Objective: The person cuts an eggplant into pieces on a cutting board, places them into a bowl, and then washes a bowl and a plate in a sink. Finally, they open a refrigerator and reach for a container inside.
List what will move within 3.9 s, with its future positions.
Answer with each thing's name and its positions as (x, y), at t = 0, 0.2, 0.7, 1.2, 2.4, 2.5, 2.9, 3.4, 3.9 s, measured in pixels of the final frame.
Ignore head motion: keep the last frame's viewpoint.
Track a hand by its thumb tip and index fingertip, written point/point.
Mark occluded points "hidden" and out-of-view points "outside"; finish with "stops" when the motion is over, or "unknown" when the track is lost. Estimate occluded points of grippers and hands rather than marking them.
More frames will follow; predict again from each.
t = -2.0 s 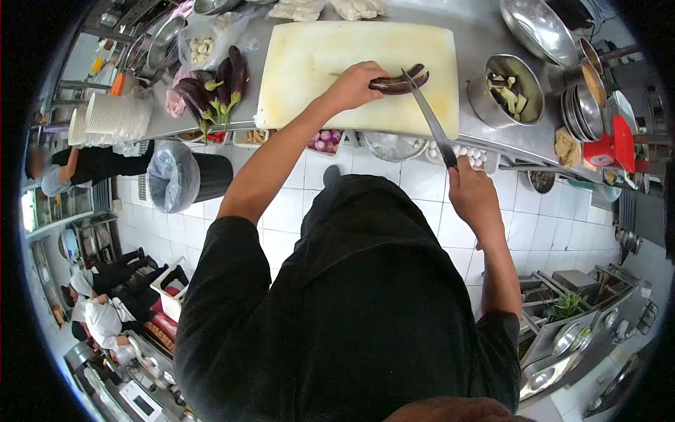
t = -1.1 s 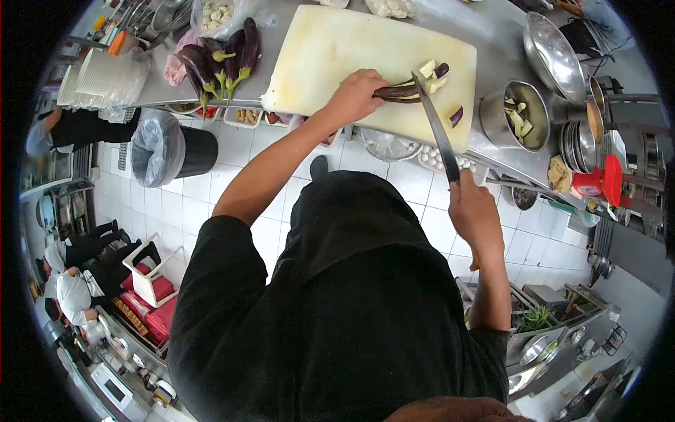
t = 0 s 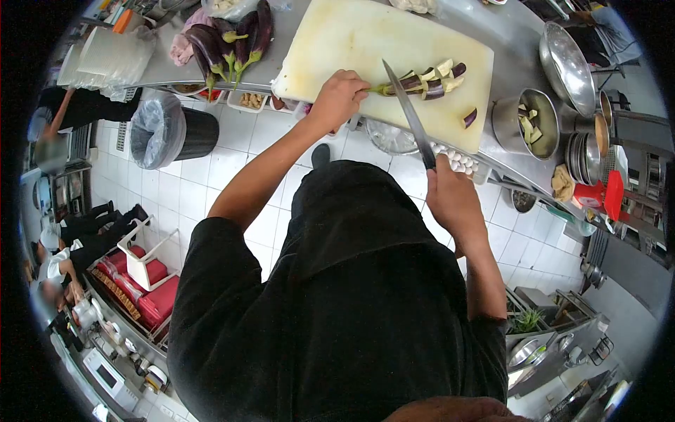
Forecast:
large knife with orange handle: (424, 148) (415, 145) (402, 79) (368, 51) (365, 58) stops
white dish of cooked food: hidden outside outside outside outside outside outside (587, 115) (441, 401)
green eggplant stem: (378, 90) (381, 89) (290, 57) (101, 134) hidden hidden hidden hidden hidden
left hand: (365, 94)/(367, 87) (362, 95)/(364, 93) (278, 79)/(274, 72) (120, 132)/(108, 126) (252, 134)/(253, 138) (256, 138)/(258, 141) (277, 139)/(275, 141) (340, 101)/(346, 94) (475, 261)/(474, 248)
right hand: (433, 172)/(440, 168) (428, 176)/(430, 168) (397, 102)/(408, 94) (357, 72)/(365, 64) (497, 0)/(493, 1) (496, 0)/(492, 0) (512, 6)/(508, 6) (589, 152)/(585, 148) outside/(417, 418)

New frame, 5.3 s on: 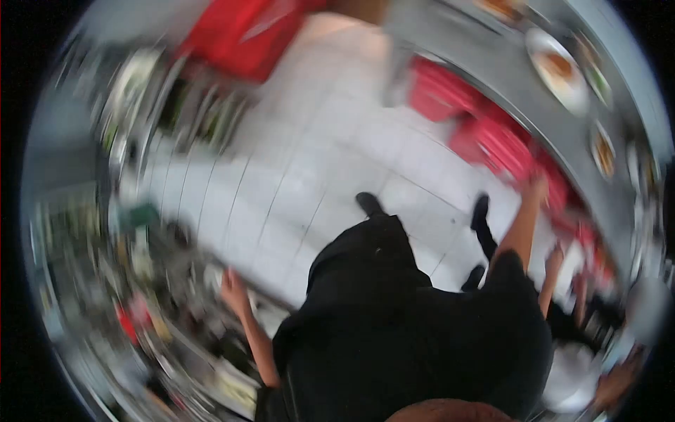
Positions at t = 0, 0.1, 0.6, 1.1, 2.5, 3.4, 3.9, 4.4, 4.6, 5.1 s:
left hand: (231, 270)/(235, 270) (240, 288)/(241, 285) (293, 381)/(293, 379) (272, 417)/(271, 418) (243, 401)/(239, 405) (243, 405)/(244, 404) (239, 396)/(239, 399) stops
right hand: (524, 173)/(530, 172) (499, 176)/(504, 178) (254, 225)/(255, 224) (249, 378)/(248, 377) (234, 399)/(234, 403) (229, 390)/(229, 392) (226, 391)/(224, 394) (231, 391)/(227, 392) (229, 391)/(224, 392) (221, 391)/(221, 389)

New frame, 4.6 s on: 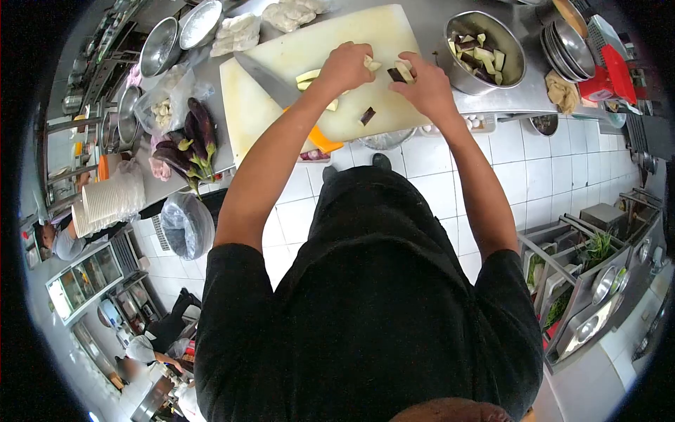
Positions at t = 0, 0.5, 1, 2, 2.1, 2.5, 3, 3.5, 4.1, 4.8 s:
batch of cut eggplant pieces: (367, 72) (362, 70) (370, 52) (339, 85) (343, 81) (348, 73) (347, 72) (450, 39) (479, 53) (479, 53)
left hand: (371, 77)/(368, 59) (369, 76)/(365, 58) (383, 63)/(374, 47) (313, 105)/(339, 70) (321, 103)/(346, 70) (339, 72)/(350, 57) (353, 75)/(348, 63) (468, 42)/(458, 18) (200, 84)/(195, 83) (173, 150)/(169, 163)
right hand: (397, 84)/(403, 59) (414, 67)/(415, 65) (467, 67)/(459, 67) (357, 113)/(364, 86) (358, 109)/(363, 91) (370, 96)/(372, 90) (356, 77)/(359, 72) (463, 44)/(469, 29) (357, 97)/(351, 83) (301, 124)/(295, 92)

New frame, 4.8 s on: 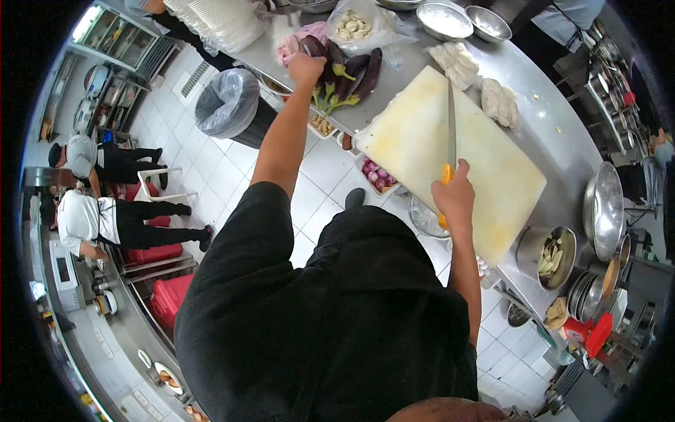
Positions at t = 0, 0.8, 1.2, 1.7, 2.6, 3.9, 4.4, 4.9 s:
large knife with orange handle: (451, 156) (509, 256) (504, 253) (501, 255) (479, 263) (454, 247) (501, 288) (487, 297)
purple eggplant: (313, 53) (485, 207) (493, 211) (492, 209) (490, 206) (475, 189) (481, 190) (489, 219)
left hand: (323, 59)/(305, 61) (476, 210)/(496, 204) (490, 212)/(498, 205) (491, 206)/(494, 201) (487, 198)/(490, 193) (449, 176)/(450, 172) (492, 182)/(487, 176) (491, 224)/(496, 218)
right hand: (443, 185)/(461, 162) (503, 265)/(496, 268) (501, 260)/(494, 268) (498, 262)/(491, 267) (477, 273)/(469, 279) (455, 259)/(453, 266) (496, 301)/(489, 308) (481, 308)/(474, 316)

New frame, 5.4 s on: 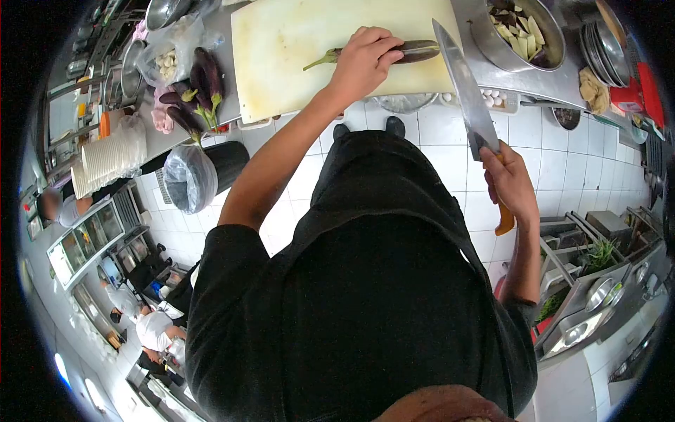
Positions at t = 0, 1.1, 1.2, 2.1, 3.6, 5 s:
large knife with orange handle: (481, 130) (419, 104) (419, 105) (396, 112) (435, 87) (390, 115)
purple eggplant: (390, 52) (377, 52) (377, 54) (361, 61) (363, 41) (335, 60)
left hand: (400, 55)/(400, 43) (362, 59)/(361, 49) (362, 61)/(360, 51) (322, 68)/(319, 63) (365, 55)/(359, 36) (317, 89)/(313, 79)
right hand: (484, 149)/(485, 162) (423, 113)/(426, 125) (423, 116)/(426, 128) (401, 124)/(414, 135) (454, 113)/(460, 111) (412, 138)/(422, 136)

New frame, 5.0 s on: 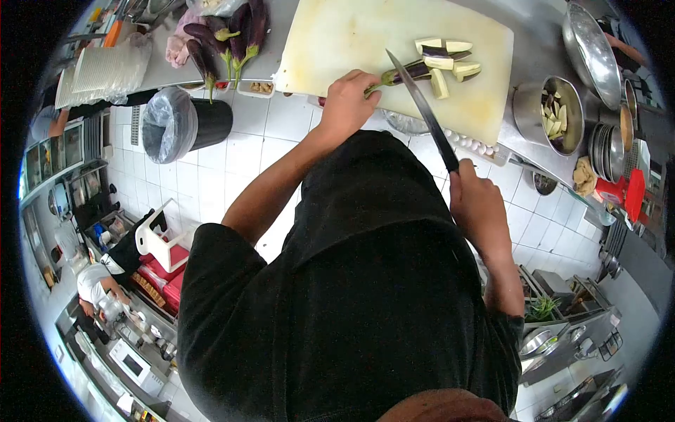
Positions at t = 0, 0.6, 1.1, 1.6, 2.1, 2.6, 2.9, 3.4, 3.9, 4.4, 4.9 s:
large knife with orange handle: (444, 148) (425, 131) (397, 87) (438, 128) (477, 175) (502, 161) (498, 159) (501, 159) stops
green eggplant stem: (382, 81) (386, 80) (183, 129) hidden hidden hidden hidden hidden hidden hidden hidden
batch of cut eggplant pieces: (447, 61) (447, 61) (447, 61) (447, 61) (436, 58) (423, 49) (509, 43) (409, 71) (413, 48) (556, 97) (399, 71)
left hand: (376, 91)/(376, 80) (373, 92)/(375, 89) (185, 139)/(186, 135) (137, 65)/(120, 62) (449, 113)/(474, 63) (469, 59)/(480, 45) (544, 76)/(552, 61) (467, 93)/(486, 52) (444, 56)/(457, 44) (577, 125)/(591, 99) (419, 98)/(430, 63)
right hand: (456, 175)/(464, 176) (441, 161)/(443, 159) (403, 105)/(410, 109) (426, 150)/(429, 160) (469, 196)/(460, 199) (499, 181)/(492, 184) (501, 177)/(496, 181) (500, 180)/(495, 185) (499, 184)/(494, 188) (499, 189)/(492, 190) (499, 182)/(495, 188)

